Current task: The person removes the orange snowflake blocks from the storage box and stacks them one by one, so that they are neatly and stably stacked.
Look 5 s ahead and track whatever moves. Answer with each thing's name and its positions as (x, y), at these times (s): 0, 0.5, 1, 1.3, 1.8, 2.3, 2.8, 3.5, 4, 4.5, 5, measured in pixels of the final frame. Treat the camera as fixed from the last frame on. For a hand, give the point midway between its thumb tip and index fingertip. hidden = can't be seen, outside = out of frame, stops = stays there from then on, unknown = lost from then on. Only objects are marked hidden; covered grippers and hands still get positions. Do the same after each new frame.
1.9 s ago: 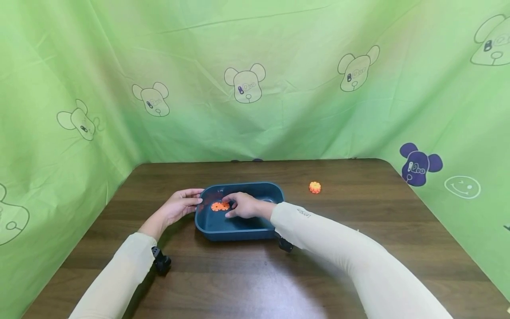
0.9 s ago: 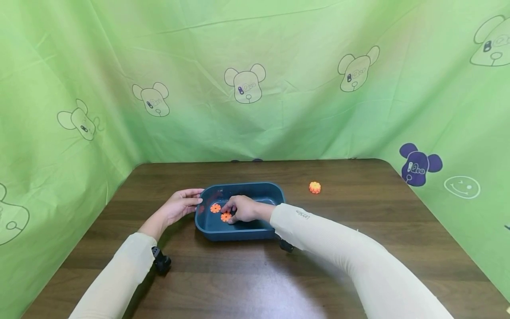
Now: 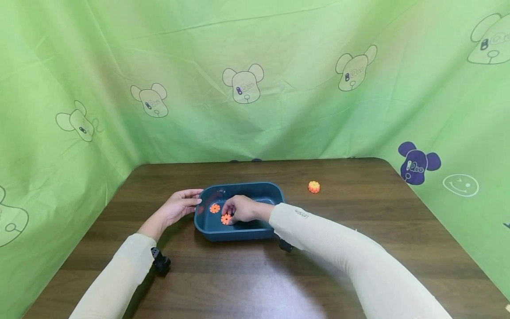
orange snowflake block: (226, 219) (228, 218) (231, 215) (234, 212) (240, 203) (251, 191) (269, 181) (300, 174) (312, 174) (316, 178) (314, 181)
right hand: (239, 220) (241, 218) (243, 215) (246, 211) (251, 202) (264, 190) (281, 181) (313, 176) (325, 176) (329, 179) (328, 181)

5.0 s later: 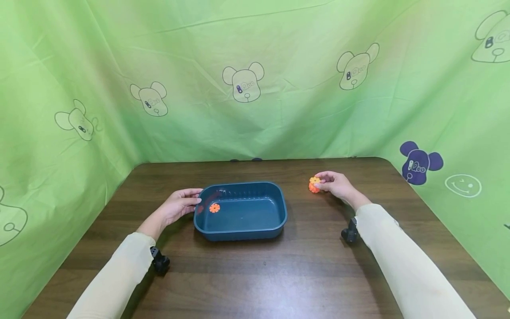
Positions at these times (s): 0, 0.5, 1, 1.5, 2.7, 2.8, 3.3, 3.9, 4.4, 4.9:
right hand: (328, 181) (328, 183) (328, 184) (329, 182) (282, 172) (275, 174) (248, 182) (231, 194) (227, 201) (226, 207)

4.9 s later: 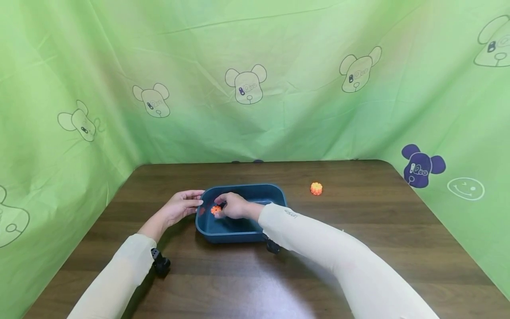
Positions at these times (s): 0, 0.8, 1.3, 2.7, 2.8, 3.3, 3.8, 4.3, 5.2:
orange snowflake block: (216, 210) (215, 214) (216, 218) (217, 220) (218, 220) (223, 216) (228, 212) (236, 202) (266, 181)
right hand: (228, 209) (227, 214) (228, 219) (229, 220) (229, 219) (233, 216) (240, 211) (249, 202) (279, 183)

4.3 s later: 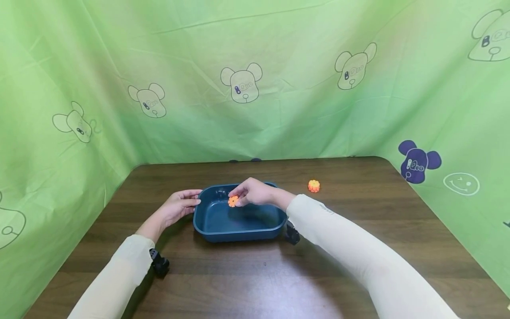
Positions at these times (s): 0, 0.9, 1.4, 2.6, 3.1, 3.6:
orange snowflake block: (233, 201) (263, 180) (286, 173) (315, 177) (314, 180) (314, 182)
right hand: (246, 201) (276, 181) (299, 173) (328, 178) stops

